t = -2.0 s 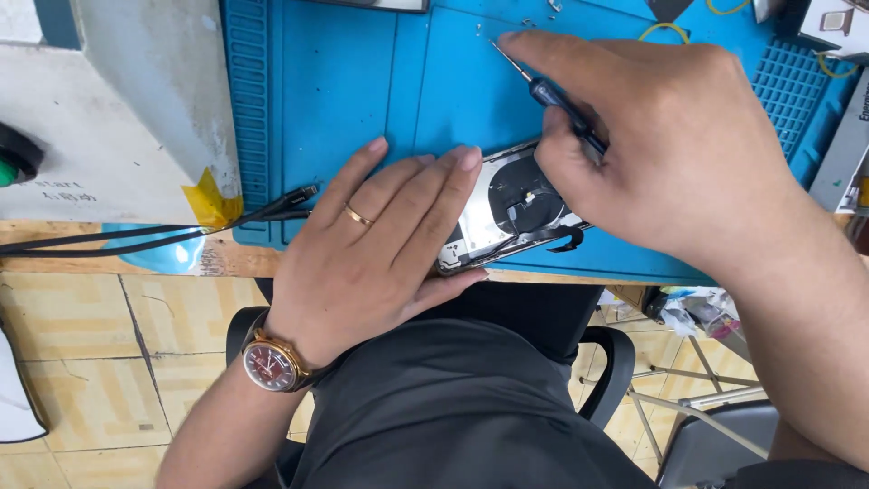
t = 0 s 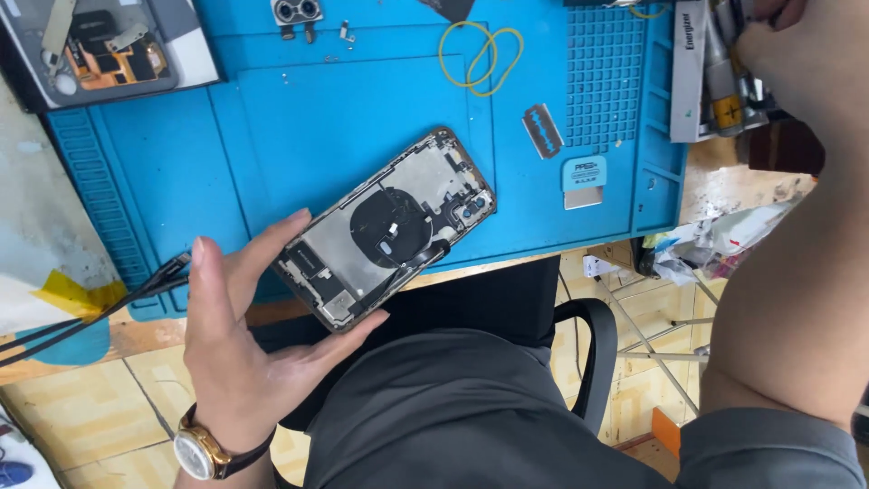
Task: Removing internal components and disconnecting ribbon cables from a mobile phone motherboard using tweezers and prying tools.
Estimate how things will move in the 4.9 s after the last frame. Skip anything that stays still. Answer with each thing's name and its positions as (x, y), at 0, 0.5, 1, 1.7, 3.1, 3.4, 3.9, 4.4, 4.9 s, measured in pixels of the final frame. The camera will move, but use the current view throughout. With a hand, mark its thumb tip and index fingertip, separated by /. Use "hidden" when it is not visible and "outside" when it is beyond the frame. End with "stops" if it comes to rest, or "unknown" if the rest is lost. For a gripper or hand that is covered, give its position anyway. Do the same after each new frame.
opened phone housing: (386, 228) (357, 225) (348, 212) (381, 233) (391, 238) (404, 243) (426, 250) stops
metal tweezers: hidden hidden hidden (568, 236) (544, 258) (532, 266) (539, 270) (555, 259) (559, 253)
left hand: (380, 316)/(200, 246) (323, 300)/(281, 223) (339, 303)/(207, 263) (376, 316)/(320, 231) (380, 324)/(346, 257) (407, 333)/(364, 263) (447, 330)/(391, 271) (445, 324)/(394, 274) (437, 319)/(391, 270)
right hand: (755, 33)/(766, 28) (767, 18)/(763, 33) unknown

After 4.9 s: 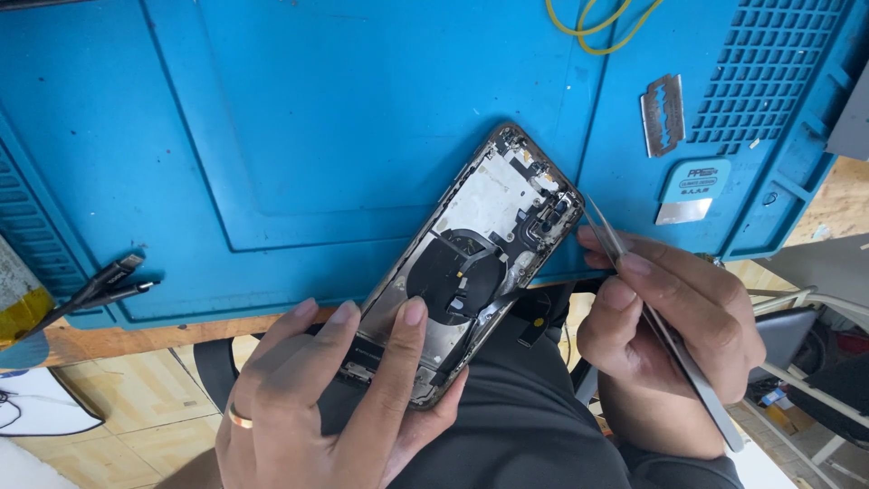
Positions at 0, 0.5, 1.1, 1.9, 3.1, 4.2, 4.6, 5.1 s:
opened phone housing: (459, 269) (458, 267) (459, 267) (456, 268) (444, 266) (442, 272) (439, 270) (442, 260)
metal tweezers: (659, 322) (665, 323) (628, 331) (656, 328) (697, 323) (627, 338) (679, 295) (706, 287)
left hand: (468, 362)/(416, 305) (465, 376)/(411, 300) (460, 364)/(408, 292) (453, 375)/(404, 297) (424, 367)/(402, 302) (412, 362)/(405, 309) (417, 358)/(396, 299) (382, 315)/(393, 292)
right hand: (619, 285)/(632, 266) (625, 287)/(641, 272) (597, 291)/(614, 282) (617, 294)/(642, 287) (648, 290)/(664, 262) (584, 281)/(606, 266) (622, 255)/(635, 231) (655, 285)/(668, 245)

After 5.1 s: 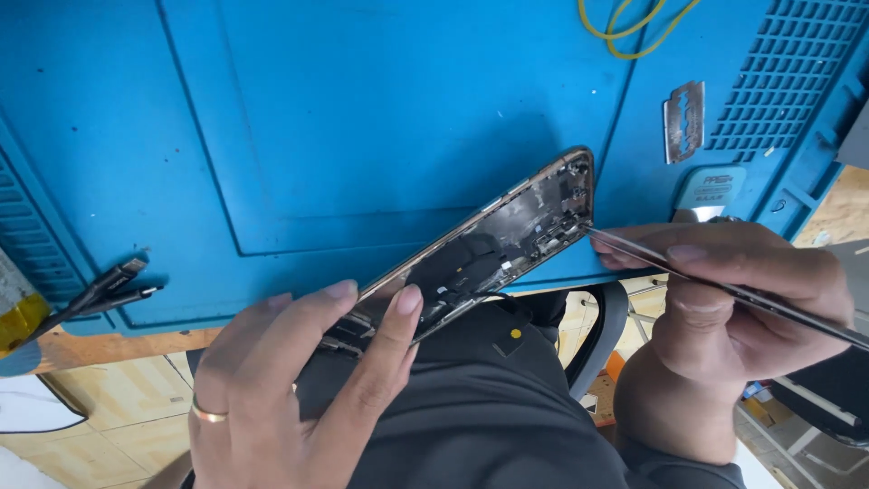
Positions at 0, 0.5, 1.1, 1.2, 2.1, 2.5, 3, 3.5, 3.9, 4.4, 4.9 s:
opened phone housing: (459, 258) (473, 261) (458, 253) (452, 252) (458, 280) (454, 278) (456, 277) (450, 277) (450, 275) stops
metal tweezers: (730, 289) (738, 285) (727, 294) (726, 298) (700, 306) (701, 298) (702, 282) (711, 242) (715, 245) (723, 240) (718, 217)
left hand: (395, 315)/(409, 291) (372, 297)/(410, 298) (401, 317)/(403, 285) (399, 326)/(397, 283) (365, 304)/(414, 303) (359, 304)/(415, 301) (363, 302)/(415, 298) (353, 308)/(413, 299) (350, 313)/(413, 300) (339, 307)/(415, 302) (344, 306)/(413, 300)
right hand: (679, 287)/(689, 246) (678, 277)/(683, 240) (700, 299)/(686, 266) (693, 305)/(690, 266) (641, 323)/(629, 270) (628, 312)/(601, 271) (604, 295)/(580, 252) (585, 284)/(560, 242) (581, 287)/(562, 244) (581, 279)/(561, 240) (598, 268)/(591, 255)

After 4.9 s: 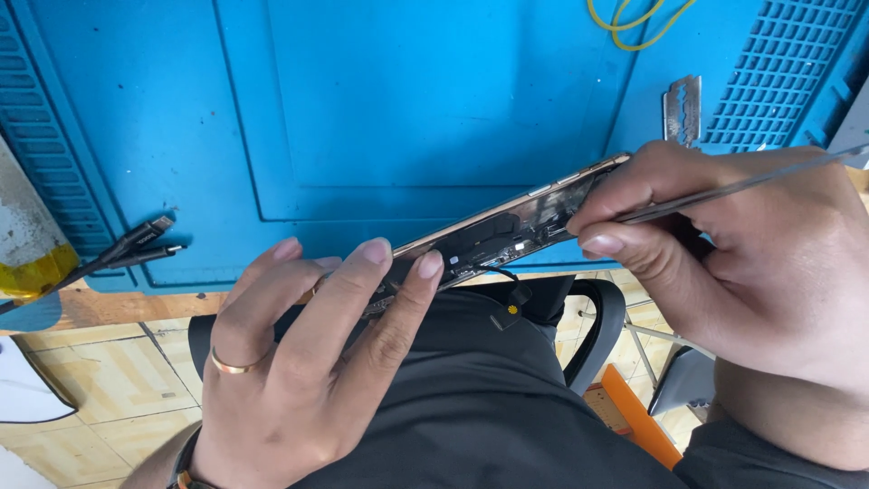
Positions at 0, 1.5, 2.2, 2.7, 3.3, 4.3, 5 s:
opened phone housing: (468, 242) (482, 233) (479, 228) (465, 224) (487, 277) (531, 294) (536, 304)
metal tweezers: (720, 192) (731, 332) (675, 373) (712, 351) (655, 369) (653, 342) (627, 336)
left hand: (365, 274)/(432, 267) (387, 268)/(428, 245) (404, 259)/(430, 240) (401, 286)/(420, 240) (492, 400)/(394, 276) (501, 352)/(501, 262) (511, 363)/(502, 255)
right hand: (607, 241)/(600, 232) (638, 302)/(642, 273) (591, 327)/(609, 299) (630, 319)/(646, 292) (590, 324)/(629, 303) (608, 307)/(634, 288) (585, 305)/(611, 294)

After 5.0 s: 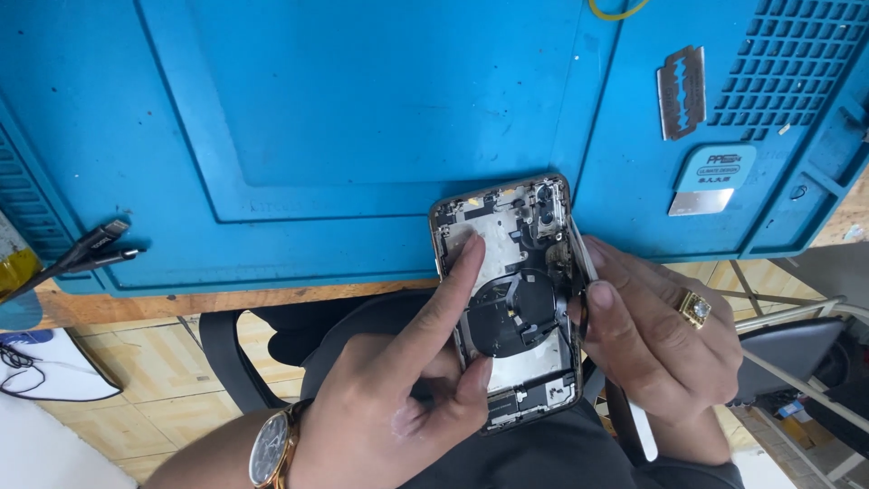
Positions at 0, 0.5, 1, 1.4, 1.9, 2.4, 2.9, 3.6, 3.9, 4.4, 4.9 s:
opened phone housing: (509, 304) (510, 302) (510, 302) (510, 296) (510, 291) (512, 289) (513, 289) (517, 286) stops
metal tweezers: (611, 340) (603, 338) (598, 336) (698, 349) (701, 339) (691, 366) (721, 337) (724, 339) (728, 336) (727, 339) (729, 331)
left hand: (484, 365)/(469, 252) (486, 364)/(470, 249) (487, 364)/(470, 249) (484, 361)/(474, 254) (485, 357)/(476, 265) (484, 353)/(482, 272) (480, 354)/(486, 280) (479, 350)/(491, 283) (477, 347)/(496, 280) stops
right hand: (569, 305)/(594, 293) (566, 298)/(586, 295) (564, 298)/(582, 297) (636, 310)/(655, 272) (640, 295)/(661, 267) (628, 300)/(658, 282) (653, 284)/(663, 273) (636, 336)/(644, 285) (625, 315)/(644, 276) (628, 313)/(643, 286) (652, 343)/(648, 278)

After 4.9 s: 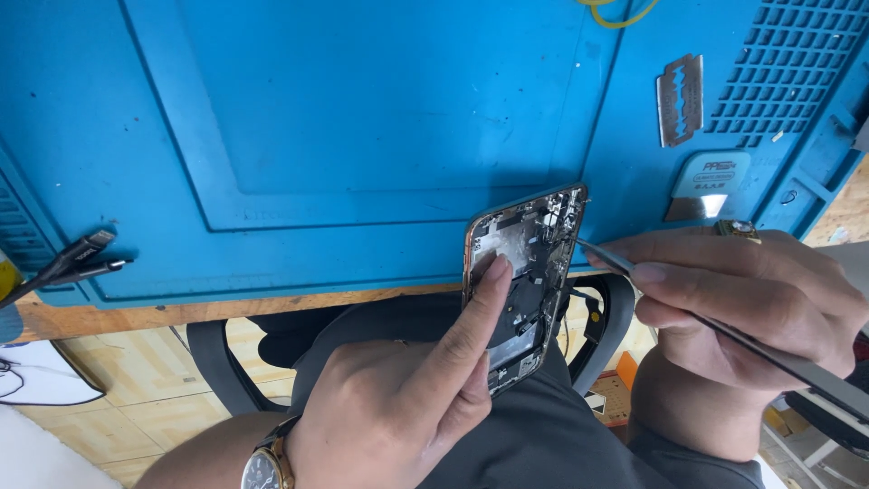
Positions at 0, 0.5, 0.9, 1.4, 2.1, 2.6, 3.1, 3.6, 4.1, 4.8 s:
opened phone housing: (524, 288) (524, 288) (523, 289) (520, 289) (499, 290) (504, 290) (507, 284) (502, 287) stops
metal tweezers: (729, 333) (728, 324) (732, 326) (728, 351) (738, 235) (732, 222) (732, 185) (733, 211) (739, 300) (646, 353)
left hand: (472, 349)/(499, 278) (472, 349)/(498, 279) (469, 346)/(498, 277) (468, 349)/(496, 277) (442, 344)/(463, 275) (427, 344)/(473, 296) (424, 338)/(483, 307) (429, 331)/(483, 315) (444, 351)/(481, 318) (449, 354)/(483, 314)
right hand: (651, 345)/(649, 280) (627, 309)/(635, 276) (643, 305)/(646, 275) (654, 350)/(653, 291) (703, 229)/(677, 198) (687, 205)/(672, 194) (692, 184)/(674, 167) (716, 186)/(701, 195) (706, 267)/(704, 246) (592, 305)/(618, 283)

